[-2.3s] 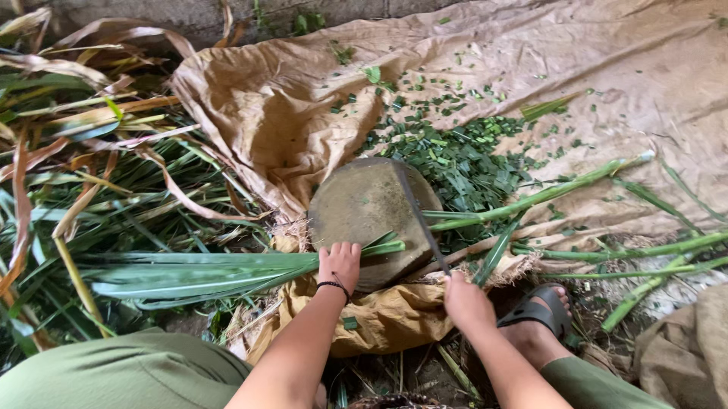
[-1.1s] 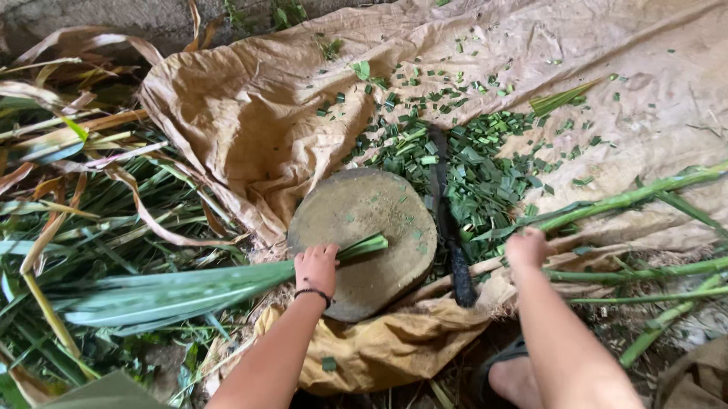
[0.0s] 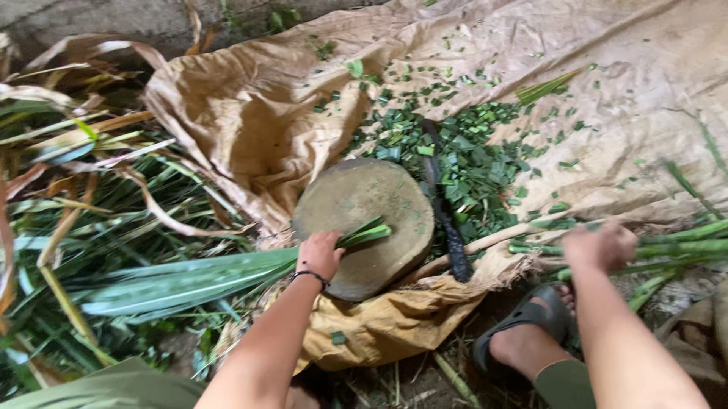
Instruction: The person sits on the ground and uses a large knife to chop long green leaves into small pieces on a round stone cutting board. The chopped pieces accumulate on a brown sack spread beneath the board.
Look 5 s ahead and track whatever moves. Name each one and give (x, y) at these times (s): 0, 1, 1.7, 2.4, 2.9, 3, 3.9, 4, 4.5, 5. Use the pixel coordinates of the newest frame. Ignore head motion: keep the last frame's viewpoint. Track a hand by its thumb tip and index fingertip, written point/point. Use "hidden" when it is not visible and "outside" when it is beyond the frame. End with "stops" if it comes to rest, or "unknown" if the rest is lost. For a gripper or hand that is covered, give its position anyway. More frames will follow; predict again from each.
large dark knife: (441, 204) (440, 192) (405, 178) (375, 226) (357, 231) (362, 218) (337, 234) (341, 233) (431, 192) (396, 182)
bunch of long green leaves: (233, 275) (245, 268) (230, 269) (220, 271) (210, 272) (209, 274) (212, 272) (209, 274) (218, 271) (240, 260)
thick green stalk: (643, 249) (603, 250) stops
left hand: (343, 252)/(340, 236) (314, 254)/(329, 235) (312, 258)/(323, 230) (312, 254)/(319, 230) (315, 252)/(316, 228) (315, 253)/(317, 228) (320, 248)/(319, 241) (319, 251)/(318, 227) (326, 241)/(325, 235) (380, 211)/(376, 192)
right hand: (570, 233)/(596, 231) (443, 233)/(441, 224) (410, 271)/(414, 271) (396, 282)/(406, 285) (377, 284)/(388, 292) (380, 275)/(389, 285) (359, 286)/(372, 292) (362, 284)/(375, 290) (452, 240)/(461, 255) (423, 241)/(433, 249)

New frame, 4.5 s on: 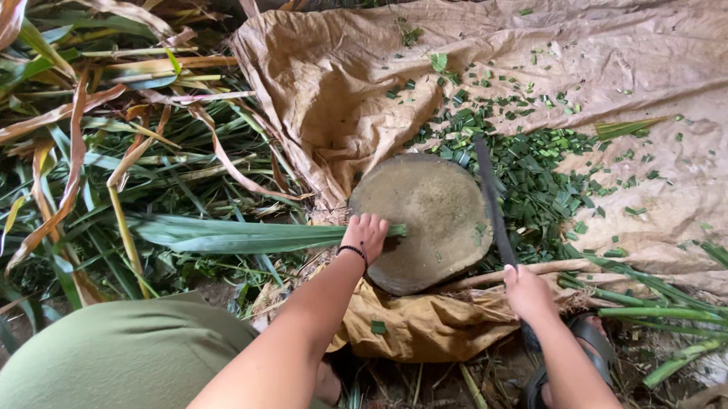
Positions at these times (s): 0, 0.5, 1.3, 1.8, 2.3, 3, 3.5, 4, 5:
large dark knife: (495, 214) (465, 195) (452, 210) (472, 165) (460, 176) (433, 218) (423, 219) (420, 218) (420, 165)
bunch of long green leaves: (271, 236) (291, 231) (290, 230) (291, 230) (288, 230) (278, 232) (273, 227) stops
left hand: (378, 235)/(378, 228) (433, 218)/(432, 199) (395, 229)/(395, 213) (387, 229)/(393, 212) (385, 232)/(392, 210) (382, 221)/(385, 217) (384, 229)/(389, 224) (378, 224)/(390, 219) (362, 223)/(372, 215)
right hand: (507, 265)/(510, 282) (480, 258)/(486, 269) (469, 267)/(475, 277) (472, 246)/(479, 253) (463, 257)/(466, 268) (441, 272)/(449, 282) (432, 271)/(439, 282) (430, 271)/(437, 285) (419, 267)/(428, 227)

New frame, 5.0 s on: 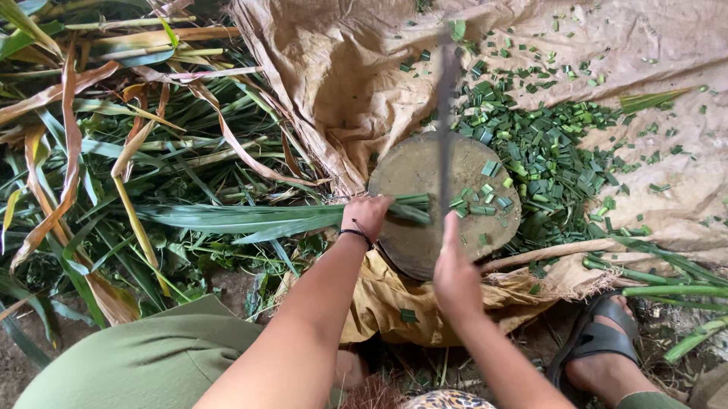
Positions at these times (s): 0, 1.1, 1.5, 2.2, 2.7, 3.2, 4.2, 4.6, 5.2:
large dark knife: (445, 148) (409, 200) (418, 210) (517, 167) (480, 181) (486, 164) (470, 184) (457, 187) (444, 190)
bunch of long green leaves: (284, 218) (277, 209) (270, 218) (333, 206) (332, 213) (317, 218) (303, 216) (301, 214) (296, 213)
left hand: (379, 210)/(389, 201) (377, 229)/(369, 172) (339, 213)/(347, 200) (438, 198)/(437, 188) (438, 219)/(434, 178) (400, 222)/(410, 200) (401, 220)/(417, 201) (397, 221)/(415, 200) (395, 222)/(415, 201)
right hand: (445, 256)/(454, 215) (426, 276)/(429, 233) (442, 267)/(444, 235) (525, 244)/(536, 207) (501, 256)/(505, 218) (505, 248)/(511, 210) (488, 257)/(492, 219) (475, 265)/(477, 220) (458, 267)/(462, 226)

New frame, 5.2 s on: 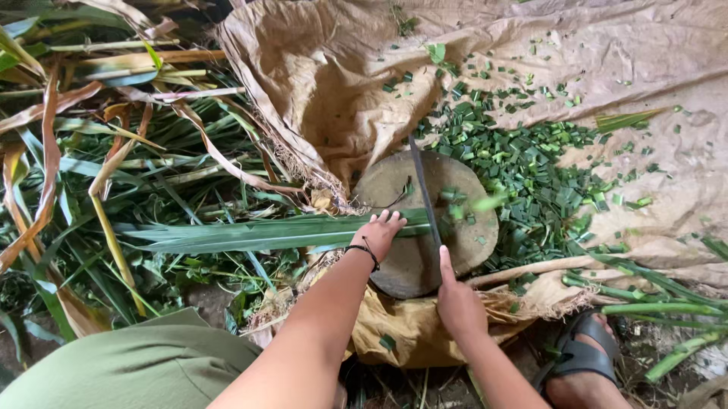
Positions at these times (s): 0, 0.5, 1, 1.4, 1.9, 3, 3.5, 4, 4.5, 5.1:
large dark knife: (429, 210) (419, 211) (428, 188) (417, 222) (495, 202) (491, 198) (459, 204) (466, 207) (462, 201) (459, 205)
bunch of long green leaves: (284, 233) (281, 234) (281, 235) (274, 238) (279, 234) (338, 232) (317, 237) (317, 237) (317, 237) (310, 253)
left hand: (383, 242)/(403, 220) (386, 233)/(393, 230) (383, 237)/(395, 229) (379, 233)/(385, 216) (381, 235)/(383, 208) (433, 218)/(435, 209) (390, 213)/(382, 204) (288, 181)/(265, 175) (384, 193)/(385, 172) (400, 236)/(405, 230)
right hand: (443, 287)/(447, 245) (440, 290)/(440, 247) (441, 278)/(451, 242) (439, 290)/(442, 253) (512, 264)/(514, 229) (501, 259)/(506, 224) (477, 270)/(480, 238) (481, 271)/(485, 236) (480, 269)/(483, 233) (478, 265)/(481, 230)

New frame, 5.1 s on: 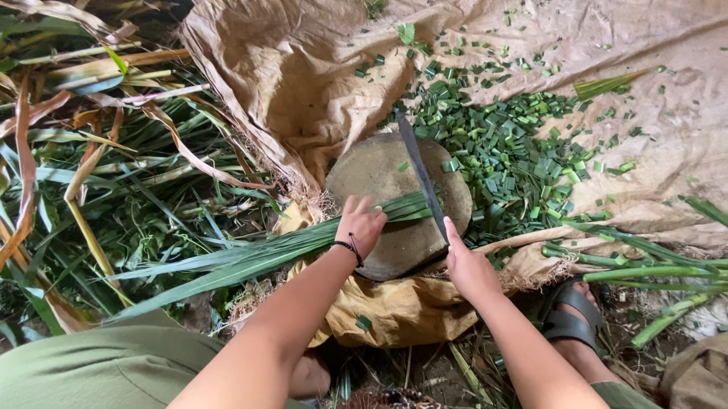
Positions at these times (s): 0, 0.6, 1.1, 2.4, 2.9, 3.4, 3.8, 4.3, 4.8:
large dark knife: (428, 191) (425, 189) (435, 182) (413, 199) (421, 204) (412, 213) (395, 220) (384, 219) (378, 223)
bunch of long green leaves: (284, 249) (280, 250) (278, 251) (266, 250) (268, 254) (260, 257) (251, 260) stops
left hand: (374, 227)/(379, 220) (371, 224)/(373, 220) (371, 224)/(373, 224) (363, 231)/(377, 218) (361, 234)/(365, 230) (361, 240)/(371, 225) (360, 240)/(372, 226) (353, 235)/(363, 227) (361, 234)/(356, 232)
right hand: (450, 251)/(451, 215) (453, 265)/(451, 223) (455, 266)/(459, 226) (433, 254)/(444, 259) (439, 262)/(448, 267) (428, 259)/(437, 265) (413, 271)/(423, 278) (406, 277)/(417, 284) (399, 277)/(410, 285)

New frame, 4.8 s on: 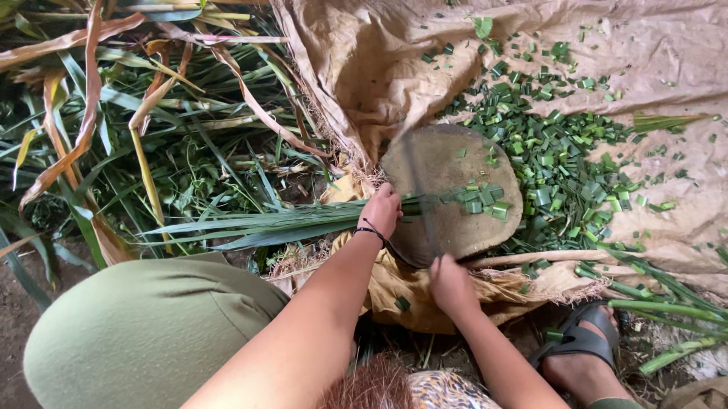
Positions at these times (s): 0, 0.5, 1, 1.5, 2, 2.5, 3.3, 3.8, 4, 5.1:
large dark knife: (422, 204) (418, 202) (424, 208) (415, 210) (517, 202) (538, 194) (488, 188) (489, 188) (494, 187) (496, 152)
bunch of long green leaves: (290, 220) (286, 222) (289, 233) (287, 231) (297, 248) (382, 226) (378, 202) (372, 209) (368, 213) (365, 213)
left hand: (398, 213)/(394, 210) (399, 227)/(394, 188) (356, 211)/(360, 193) (355, 213)/(353, 210) (352, 210)/(352, 207) (451, 203)/(444, 197) (458, 206)/(452, 185) (438, 210)/(443, 195) (435, 211)/(442, 196) (425, 201)/(423, 198)
right hand: (434, 258)/(442, 267) (433, 259)/(440, 268) (438, 260)/(441, 265) (439, 268)/(444, 273) (532, 236)/(535, 249) (536, 244)/(531, 257) (508, 244)/(508, 251) (508, 239)/(508, 250) (512, 235)/(516, 242) (496, 235)/(501, 239)

